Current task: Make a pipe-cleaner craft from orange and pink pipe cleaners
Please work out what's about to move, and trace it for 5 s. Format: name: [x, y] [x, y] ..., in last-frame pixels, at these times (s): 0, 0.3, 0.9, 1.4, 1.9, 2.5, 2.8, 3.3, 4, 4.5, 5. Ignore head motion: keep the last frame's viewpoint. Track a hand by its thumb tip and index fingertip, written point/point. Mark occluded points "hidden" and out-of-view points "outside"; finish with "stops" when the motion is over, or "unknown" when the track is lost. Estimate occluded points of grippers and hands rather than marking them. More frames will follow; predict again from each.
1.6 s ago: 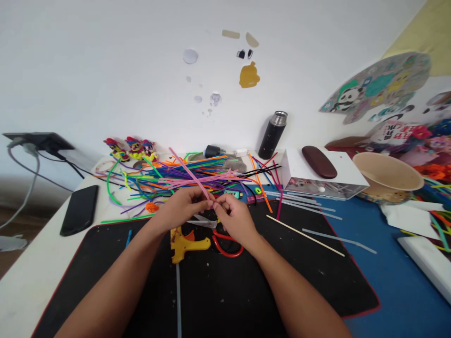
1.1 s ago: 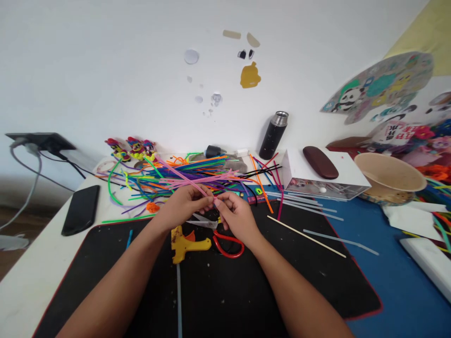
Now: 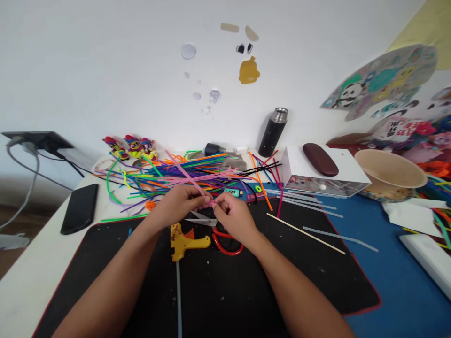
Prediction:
pink pipe cleaner with coiled end: [190, 178] [187, 181] [189, 184] [187, 179] [198, 177] [191, 176] [191, 177] [188, 183] [189, 184] [205, 175] [213, 176]
left hand: [212, 199]/[209, 206] [215, 205]/[211, 207] [219, 198]/[215, 200] [217, 200]/[208, 205] [211, 204]/[209, 208] [218, 198]/[213, 200] [222, 199]/[215, 201] [221, 201]/[215, 198] [218, 200]/[212, 202] [216, 202]/[210, 205] [213, 205]/[209, 209]

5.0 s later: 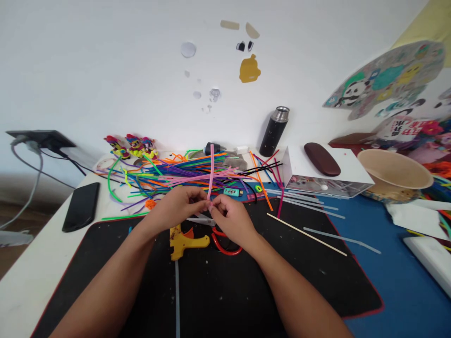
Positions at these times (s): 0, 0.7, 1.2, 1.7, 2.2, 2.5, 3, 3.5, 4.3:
pink pipe cleaner with coiled end: [212, 176] [198, 171] [196, 176] [194, 175] [200, 173] [203, 174] [192, 174] [213, 167] [232, 188]
left hand: [212, 204]/[208, 209] [220, 196]/[214, 199] [218, 197]/[212, 201] [218, 198]/[211, 200] [218, 201]/[212, 204] [215, 202]/[213, 204] [219, 201]/[212, 201] [216, 194]/[211, 199] [216, 202]/[213, 208]
right hand: [210, 207]/[212, 211] [214, 195]/[218, 202] [214, 196]/[218, 203] [214, 197]/[218, 204] [213, 201]/[215, 206] [214, 203]/[215, 207] [214, 197]/[217, 203] [210, 202]/[210, 205] [216, 194]/[216, 198]

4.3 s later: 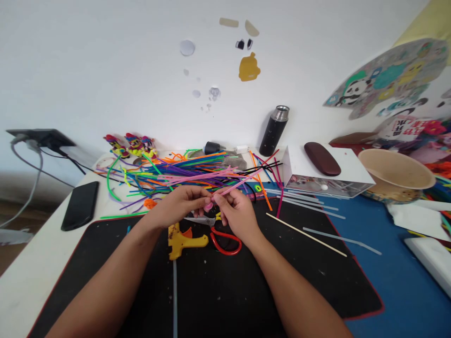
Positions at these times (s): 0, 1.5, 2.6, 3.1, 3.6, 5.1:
pink pipe cleaner with coiled end: [231, 187] [231, 181] [236, 192] [236, 192] [239, 191] [240, 182]
left hand: [215, 201]/[211, 207] [219, 209]/[217, 212] [224, 214]/[221, 218] [223, 213]/[219, 217] [224, 213]/[219, 218] [224, 206]/[221, 198]
right hand: [215, 193]/[215, 198] [227, 187]/[227, 193] [239, 179]/[229, 181] [241, 179]/[232, 175] [245, 177]/[235, 174] [233, 181]/[225, 186]

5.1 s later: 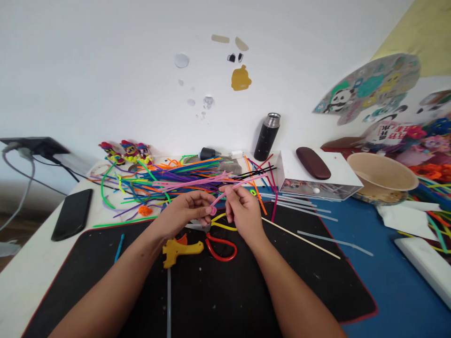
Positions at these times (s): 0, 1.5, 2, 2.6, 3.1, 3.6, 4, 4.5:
left hand: [217, 211]/[216, 203] [213, 201]/[210, 197] [212, 198]/[210, 195] [213, 199]/[209, 199] [214, 204]/[210, 202] stops
right hand: [226, 186]/[219, 191] [216, 193]/[210, 195] [210, 199]/[208, 197] [211, 201]/[208, 202] [212, 202]/[210, 204] stops

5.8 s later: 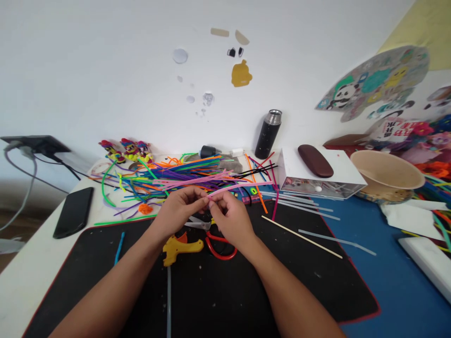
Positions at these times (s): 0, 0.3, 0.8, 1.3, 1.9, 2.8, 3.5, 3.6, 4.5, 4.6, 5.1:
pink pipe cleaner with coiled end: [238, 185] [235, 182] [216, 167] [181, 137] [177, 138] [147, 124] [159, 126] [163, 127] [205, 159] [210, 166] [215, 171]
yellow hot glue gun: [175, 247] [175, 247] [175, 247] [167, 248] [171, 249] [198, 204] [217, 194] [217, 197] stops
left hand: [213, 199]/[207, 203] [210, 198]/[204, 199] [196, 186]/[192, 190] [160, 170]/[162, 174] [152, 171]/[157, 177] [144, 168]/[149, 171] [155, 167]/[158, 171] [158, 168]/[161, 172] [181, 182]/[179, 185] [183, 184]/[181, 187] [185, 186]/[183, 190]
right hand: [210, 202]/[209, 204] [209, 200]/[208, 205] [209, 201]/[209, 207] [176, 255]/[177, 236] [183, 254]/[177, 242] [199, 209]/[202, 207] [215, 197]/[211, 201] [218, 201]/[209, 204] [208, 200]/[216, 227] [209, 200]/[216, 229] [208, 201]/[216, 233]

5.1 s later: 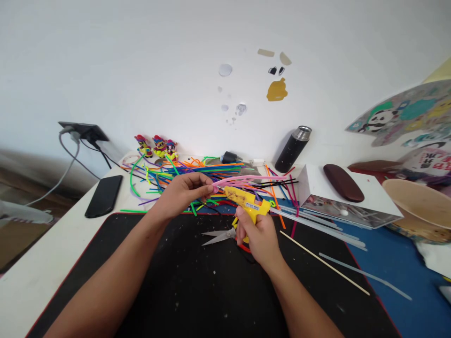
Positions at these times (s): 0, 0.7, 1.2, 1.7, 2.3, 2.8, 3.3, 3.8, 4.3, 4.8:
right hand: [237, 206]/[239, 239] [237, 206]/[241, 239] [236, 205]/[243, 238] [236, 205]/[243, 238] [234, 206]/[243, 236] [235, 206]/[242, 233] [235, 205]/[242, 233] [234, 205]/[242, 232] [237, 206]/[241, 232] [238, 205]/[232, 219]

